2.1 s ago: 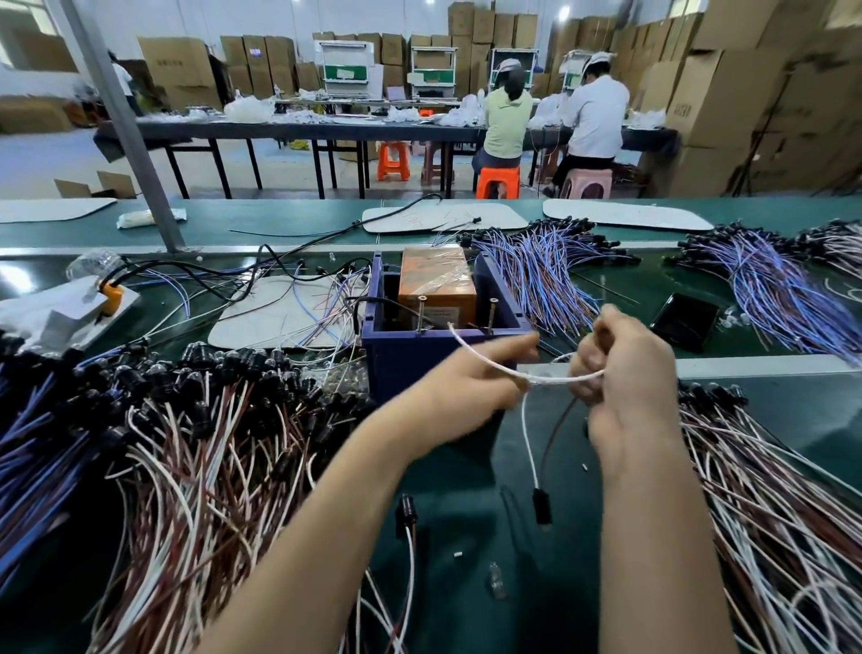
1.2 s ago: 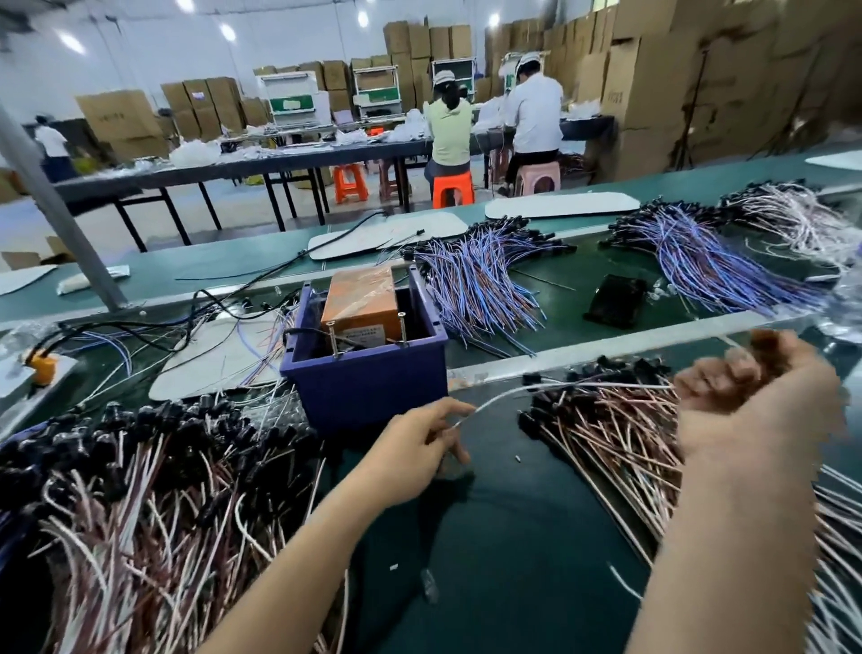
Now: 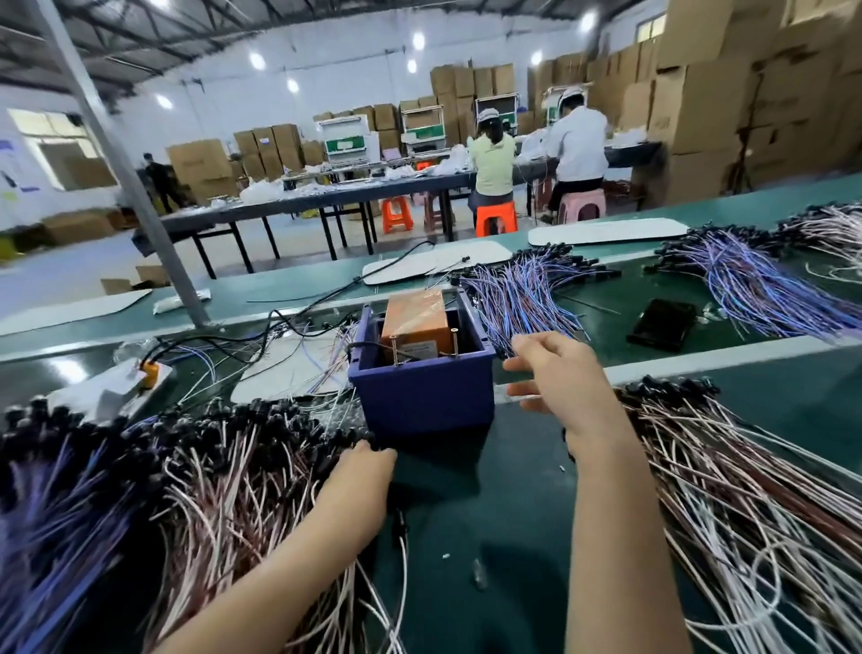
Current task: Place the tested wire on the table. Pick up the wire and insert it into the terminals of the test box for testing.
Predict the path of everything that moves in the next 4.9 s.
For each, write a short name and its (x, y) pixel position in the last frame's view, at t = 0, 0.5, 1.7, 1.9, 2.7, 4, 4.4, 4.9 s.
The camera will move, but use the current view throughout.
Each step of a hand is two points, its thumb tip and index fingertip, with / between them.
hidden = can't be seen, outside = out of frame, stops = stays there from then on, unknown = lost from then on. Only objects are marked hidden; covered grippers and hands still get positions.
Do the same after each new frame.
white and brown wire with black bulb socket: hidden (402, 469) (399, 363) (343, 392) (218, 354) (468, 522) (459, 514) (460, 513)
left hand: (370, 479)/(387, 468) (440, 376)/(430, 357) (257, 335)/(258, 326) (250, 336)/(254, 326) (236, 336)/(235, 319) (383, 382)/(398, 384) (374, 365)/(370, 384) (363, 358)/(363, 375)
right hand: (513, 336)/(508, 347) (436, 354)/(431, 374) (537, 385)/(541, 366) (539, 381)/(537, 361) (345, 473)/(333, 460) (473, 371)/(464, 380) stops

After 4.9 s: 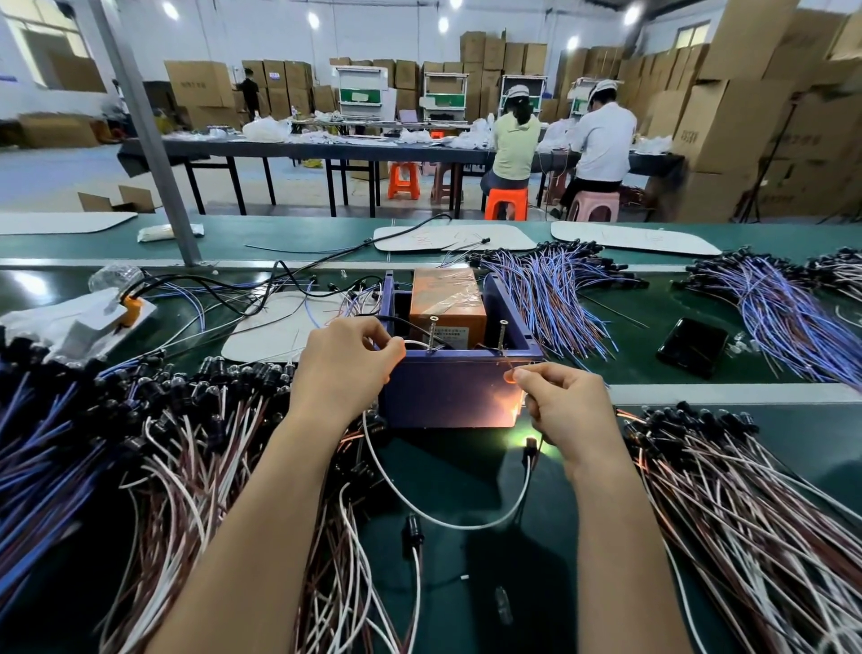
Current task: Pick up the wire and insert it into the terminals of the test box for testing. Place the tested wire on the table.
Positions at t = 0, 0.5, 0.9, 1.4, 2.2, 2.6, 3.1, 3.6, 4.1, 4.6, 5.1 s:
white and brown wire with black bulb socket: (478, 526) (478, 527) (476, 523) (462, 534) (699, 580) hidden hidden hidden hidden hidden hidden
white and brown wire with black bulb socket: (418, 583) (418, 583) (418, 583) (418, 583) (418, 583) (418, 583) (418, 583) (418, 583) (414, 571) (422, 513) (479, 427)
left hand: (395, 337)/(393, 357) (392, 338)/(390, 357) (388, 342)/(386, 363) (395, 342)/(393, 366) (627, 566)/(672, 536) (408, 457)/(412, 446) (392, 441)/(410, 459) (463, 495)/(468, 476) (410, 526)/(415, 497) (468, 375)/(481, 358) (404, 395)/(429, 382)
right hand: (515, 373)/(505, 381) (512, 375)/(504, 381) (500, 371)/(488, 378) (488, 380)/(478, 383) (772, 378)/(757, 341) (500, 432)/(484, 441) (402, 488)/(406, 469) (495, 414)/(496, 414) (480, 414)/(480, 423) (442, 425)/(418, 441) (597, 412)/(625, 415)

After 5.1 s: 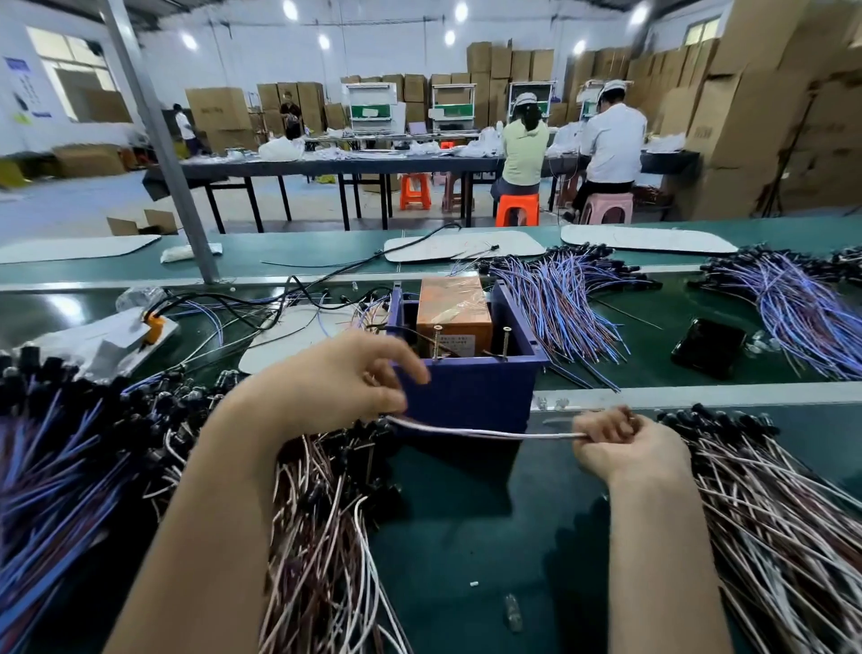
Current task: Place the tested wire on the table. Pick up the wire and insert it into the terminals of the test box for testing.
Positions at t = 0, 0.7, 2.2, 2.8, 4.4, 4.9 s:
white and brown wire with black bulb socket: (478, 433) (515, 472) (504, 519) (504, 520) (559, 511) hidden
left hand: (408, 403)/(432, 389) (482, 514)/(486, 483) (446, 371)/(468, 374) (441, 370)/(466, 372) (475, 458)/(486, 469) unknown
right hand: (605, 416)/(633, 419) (596, 352)/(586, 352) (534, 377)/(518, 366) (537, 379)/(517, 369) (538, 370)/(527, 366) (445, 342)/(437, 346)

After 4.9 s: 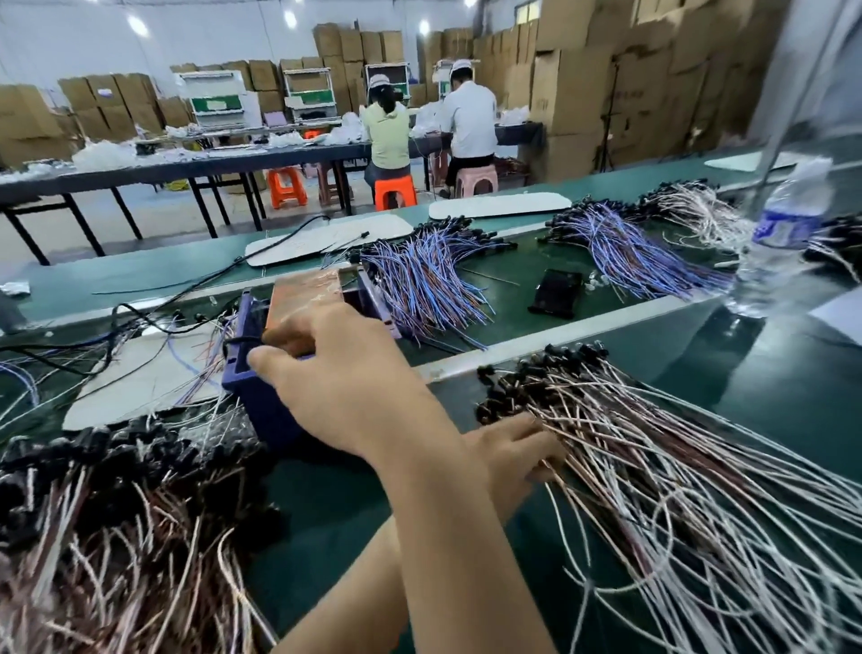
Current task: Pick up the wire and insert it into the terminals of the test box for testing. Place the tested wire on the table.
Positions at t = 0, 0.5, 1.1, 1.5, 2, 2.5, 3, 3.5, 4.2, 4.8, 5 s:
white and brown wire with black bulb socket: hidden hidden (260, 493) (310, 418) (346, 491) (354, 496) (347, 518) (330, 538) (331, 551) stops
right hand: (254, 346)/(256, 352) (309, 347)/(306, 352) (312, 405)/(294, 414) (321, 445)/(323, 456) (410, 336)/(400, 325) (408, 342)/(384, 321) (446, 365)/(417, 337) (391, 323)/(376, 376) (382, 361)/(377, 378) (395, 355)/(388, 374) (392, 366)/(387, 382)

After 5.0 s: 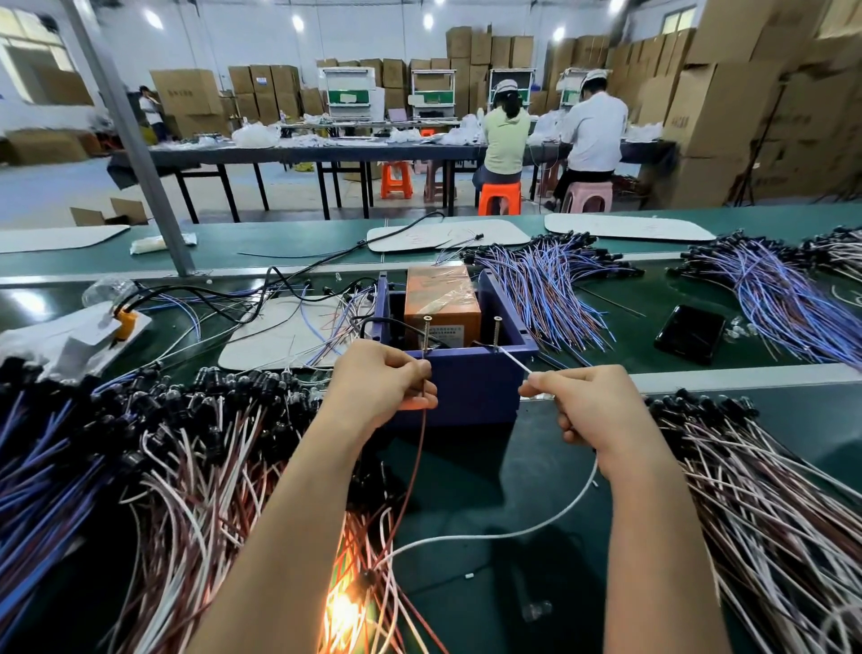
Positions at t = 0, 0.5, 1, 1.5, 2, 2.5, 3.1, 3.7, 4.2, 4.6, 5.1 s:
white and brown wire with black bulb socket: (444, 538) (443, 539) (444, 536) (430, 540) (430, 526) (469, 483) (598, 450) (596, 434) (597, 363) (639, 368) (769, 512)
left hand: (424, 367)/(429, 381) (423, 367)/(430, 380) (424, 368)/(429, 381) (422, 367)/(427, 381) (484, 343)/(493, 355) (522, 346)/(532, 339) (521, 460)/(522, 476) (534, 404)/(555, 402) (522, 356)/(545, 369) (525, 358)/(540, 384) (644, 433)/(636, 439)
right hand: (526, 376)/(520, 391) (524, 378)/(518, 393) (524, 377)/(517, 392) (521, 378)/(517, 393) (531, 355)/(520, 376) (522, 350)/(514, 376) (690, 285)/(671, 304) (698, 252)/(748, 222) (517, 389)/(569, 307) (664, 305)/(761, 274) outside

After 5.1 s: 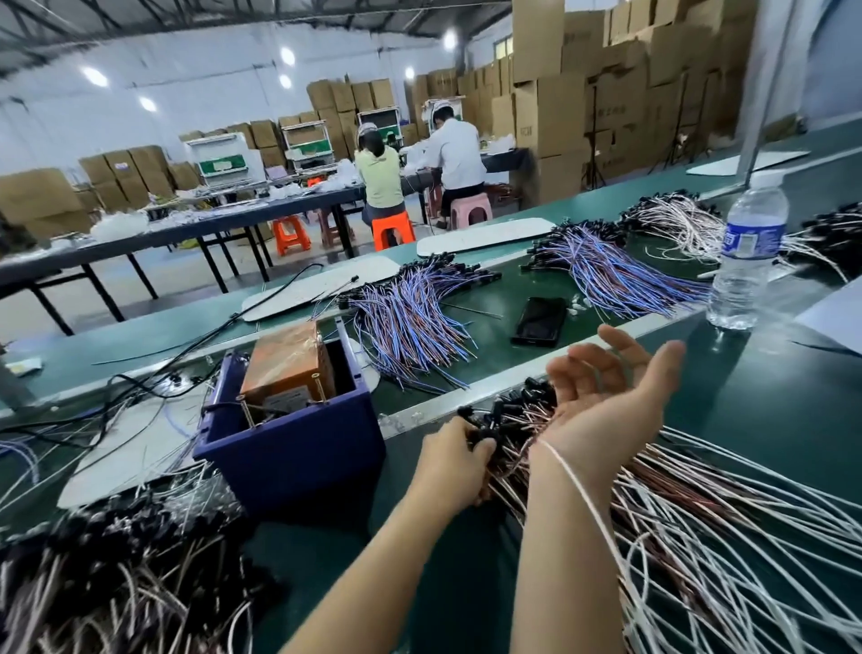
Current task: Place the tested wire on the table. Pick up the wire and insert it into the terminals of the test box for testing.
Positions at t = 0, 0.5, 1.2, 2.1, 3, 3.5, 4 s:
white and brown wire with black bulb socket: (572, 479) (512, 535) (545, 611) hidden hidden hidden hidden
white and brown wire with black bulb socket: hidden hidden hidden (231, 650) (326, 581) (271, 523) (218, 526)
left hand: (488, 435)/(484, 443) (507, 440)/(499, 434) (508, 497)/(485, 439) (271, 474)/(272, 456) (312, 593)/(337, 601) (78, 553)/(128, 525) outside
right hand: (673, 341)/(601, 327) (649, 265)/(602, 275) (405, 426)/(401, 444) (267, 591)/(229, 585) (411, 476)/(392, 468) (431, 476)/(405, 468) (426, 476)/(401, 463)

